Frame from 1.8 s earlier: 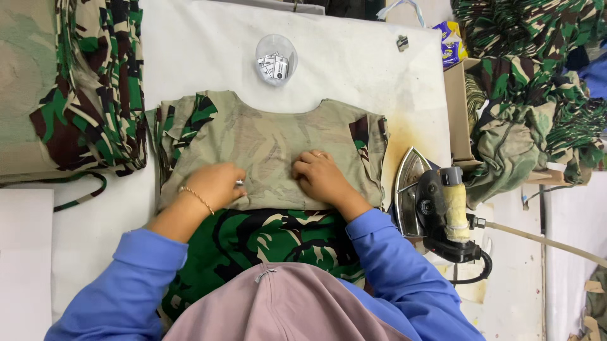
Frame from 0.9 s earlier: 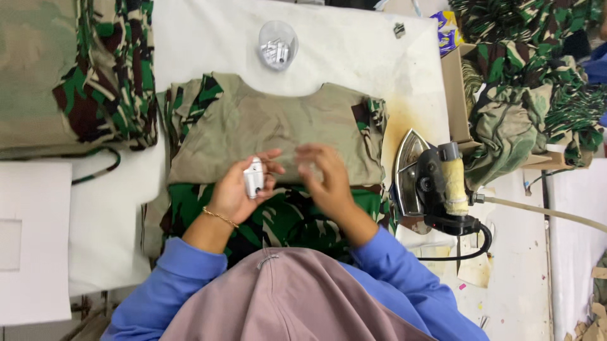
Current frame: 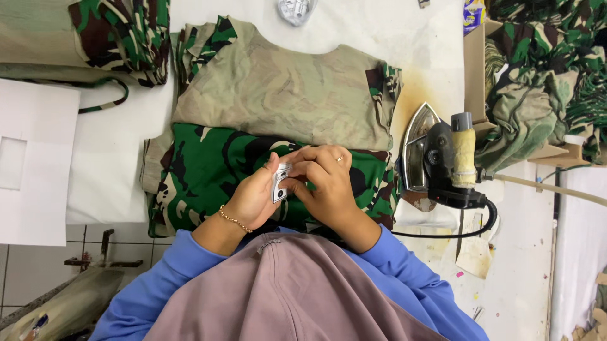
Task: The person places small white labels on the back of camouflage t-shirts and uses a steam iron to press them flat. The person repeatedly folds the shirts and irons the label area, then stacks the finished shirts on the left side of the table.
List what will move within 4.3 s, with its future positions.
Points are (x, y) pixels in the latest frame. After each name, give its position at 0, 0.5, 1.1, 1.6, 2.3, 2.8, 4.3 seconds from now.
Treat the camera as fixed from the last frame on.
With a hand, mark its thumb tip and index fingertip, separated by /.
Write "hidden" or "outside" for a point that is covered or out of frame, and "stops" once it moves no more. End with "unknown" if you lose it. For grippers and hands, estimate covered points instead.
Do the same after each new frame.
steam iron: (445, 159) (445, 159) (445, 159) (445, 159) (445, 159) (428, 150) (438, 157)
stack of white labels: (280, 183) (258, 164) (272, 71) (274, 72) (265, 70) (208, 143) (209, 138)
small white label: hidden (291, 153) (287, 74) (292, 75) (295, 71) stops
left hand: (273, 151)/(308, 150) (272, 145)/(278, 148) (281, 85)/(278, 65) (284, 81)/(282, 64) (278, 80)/(273, 59) (212, 135)/(210, 121) (212, 135)/(211, 121)
right hand: (276, 178)/(290, 171) (304, 150)/(303, 146) (296, 82)/(299, 66) (298, 85)/(303, 68) (337, 81)/(341, 61) (431, 122)/(447, 131) (437, 117)/(460, 114)

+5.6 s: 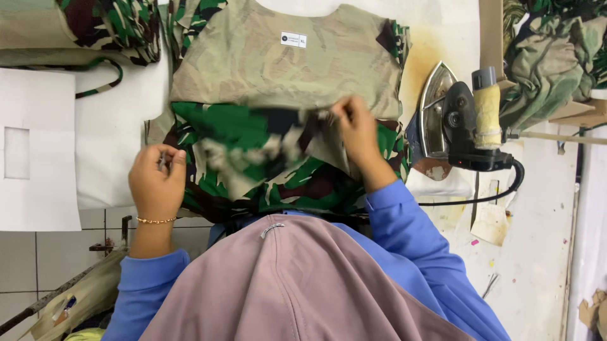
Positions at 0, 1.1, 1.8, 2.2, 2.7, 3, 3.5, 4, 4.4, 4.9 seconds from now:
stack of white labels: (163, 163) (122, 117) hidden hidden (186, 16) (251, 30) (251, 37) (251, 45) (251, 51) (252, 54)
camouflage t-shirt: (266, 152) (241, 139) (289, 71) (288, 62) (286, 54) (284, 62) (283, 57) (285, 58) (287, 61) (285, 66)
left hand: (181, 153)/(175, 157) (156, 111)/(155, 105) (207, 31)/(212, 7) (208, 32)/(215, 3) (185, 3)/outside (249, 38)/(245, 26) (258, 55)/(273, 33) (197, 32)/(200, 16) (251, 54)/(250, 27) (251, 57)/(251, 32)
right hand: (334, 110)/(336, 108) (346, 166)/(348, 158) (380, 57)/(383, 36) (364, 53)/(368, 26) (363, 56)/(370, 31) (297, 48)/(292, 34) (293, 45)/(304, 16) (337, 40)/(346, 11) (350, 19)/(349, 7) (344, 17)/(343, 7)

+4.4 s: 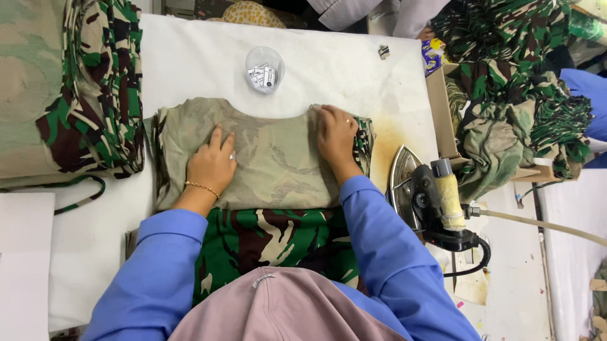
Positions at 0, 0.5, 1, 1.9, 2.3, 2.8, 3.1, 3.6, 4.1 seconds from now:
stack of white labels: (231, 155) (232, 155) (232, 154) (232, 156) (233, 182) (270, 246) (273, 249) (230, 184) (244, 136)
small white label: hidden hidden hidden hidden hidden hidden hidden (283, 165) (263, 142)
left hand: (231, 157)/(230, 135) (232, 158)/(230, 136) (231, 156)/(231, 135) (231, 159)/(230, 137) (237, 159)/(255, 161) (257, 219)/(290, 214) (264, 220)/(293, 218) (251, 185)/(244, 183) (251, 143)/(249, 131)
right hand: (320, 122)/(318, 112) (315, 116)/(313, 108) (316, 110)/(317, 109) (297, 140)/(306, 114) (298, 159)/(297, 146) (271, 248)/(275, 219) (274, 251)/(275, 242) (295, 163)/(297, 163) (273, 128)/(266, 119)

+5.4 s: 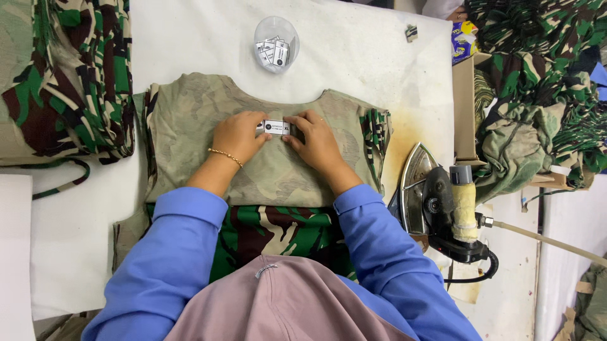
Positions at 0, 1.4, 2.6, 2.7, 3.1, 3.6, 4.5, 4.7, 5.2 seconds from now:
steam iron: (444, 206) (295, 134) (440, 206) stops
stack of white labels: (259, 126) (158, 260) (187, 296) (182, 303) (139, 306) (125, 293) (191, 287) (162, 262) (75, 185)
camouflage t-shirt: (277, 231) (277, 231) (277, 231) (277, 231) (268, 235) (251, 246) (254, 243) (241, 239) (256, 203)
left hand: (266, 137)/(267, 119) (177, 252)/(177, 237) (207, 288)/(193, 296) (204, 295)/(189, 299) (166, 296)/(152, 302) (153, 281)/(140, 285) (207, 282)/(204, 282) (143, 275)/(144, 276) (106, 185)/(107, 183)
right hand: (285, 139)/(285, 120) (258, 101)/(282, 97) (263, 295)/(261, 283) (258, 286)/(260, 278) (255, 284)/(260, 275) (277, 230)/(287, 226) (256, 269)/(256, 245) (314, 252)/(311, 231) (396, 193)/(392, 203)

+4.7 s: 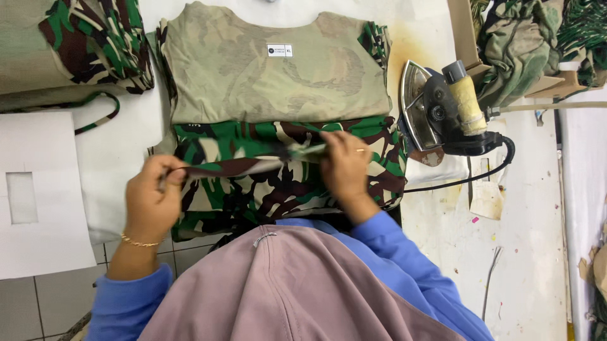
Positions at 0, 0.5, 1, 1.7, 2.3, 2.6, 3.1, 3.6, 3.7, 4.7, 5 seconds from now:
stack of white labels: (194, 161) (111, 89) (162, 37) (235, 83) (224, 42) (256, 57) (256, 61) hidden hidden (279, 127) (280, 125)
camouflage t-shirt: (261, 159) (269, 117) (273, 79) (272, 75) (273, 69) stops
left hand: (179, 170)/(180, 170) (136, 94)/(137, 88) (174, 37)/(183, 28) (225, 83)/(225, 81) (225, 43)/(212, 26) (256, 58)/(258, 43) (259, 59)/(260, 33) (258, 59)/(261, 33) (258, 60)/(261, 34) (275, 106)/(295, 104) (274, 98)/(297, 94)
right hand: (329, 160)/(323, 134) (397, 76)/(395, 92) (369, 39)/(352, 31) (291, 86)/(286, 72) (294, 83)/(280, 68) (284, 57)/(273, 34) (311, 68)/(313, 42) (273, 55)/(266, 29) (274, 54)/(270, 25) (280, 126)/(279, 103) (280, 125)/(280, 103)

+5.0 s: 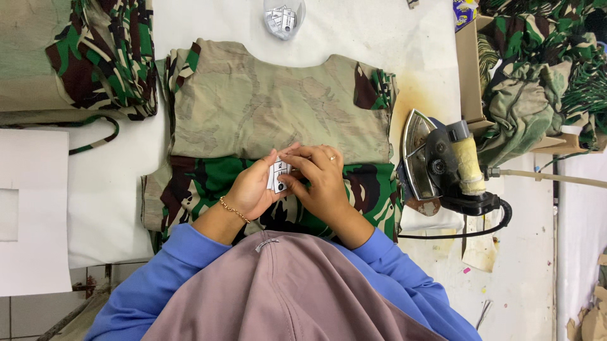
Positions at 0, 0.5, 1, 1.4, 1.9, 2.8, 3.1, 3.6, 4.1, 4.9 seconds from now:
steam iron: (449, 164) (449, 164) (449, 164) (449, 164) (449, 164) (449, 164) (449, 164) (449, 164) (449, 164) (355, 112)
stack of white labels: (279, 176) (279, 170) (278, 167) (275, 173) (272, 167) (263, 81) (266, 84) (265, 85) (263, 86) (138, 161)
left hand: (276, 148)/(300, 144) (274, 143)/(295, 139) (277, 141)/(295, 135) (280, 145)/(297, 146) (274, 144)/(289, 146) (273, 94)/(269, 75) (276, 95)/(274, 77) (276, 98)/(277, 81) (273, 93)/(273, 73) (151, 155)/(150, 142)
right hand: (278, 176)/(281, 156) (277, 169)/(281, 155) (278, 163)/(288, 149) (276, 169)/(281, 152) (273, 163)/(277, 152) (295, 82)/(298, 72) (293, 85)/(296, 77) (296, 96)/(298, 82) (297, 100)/(305, 75) (331, 93)/(351, 70)

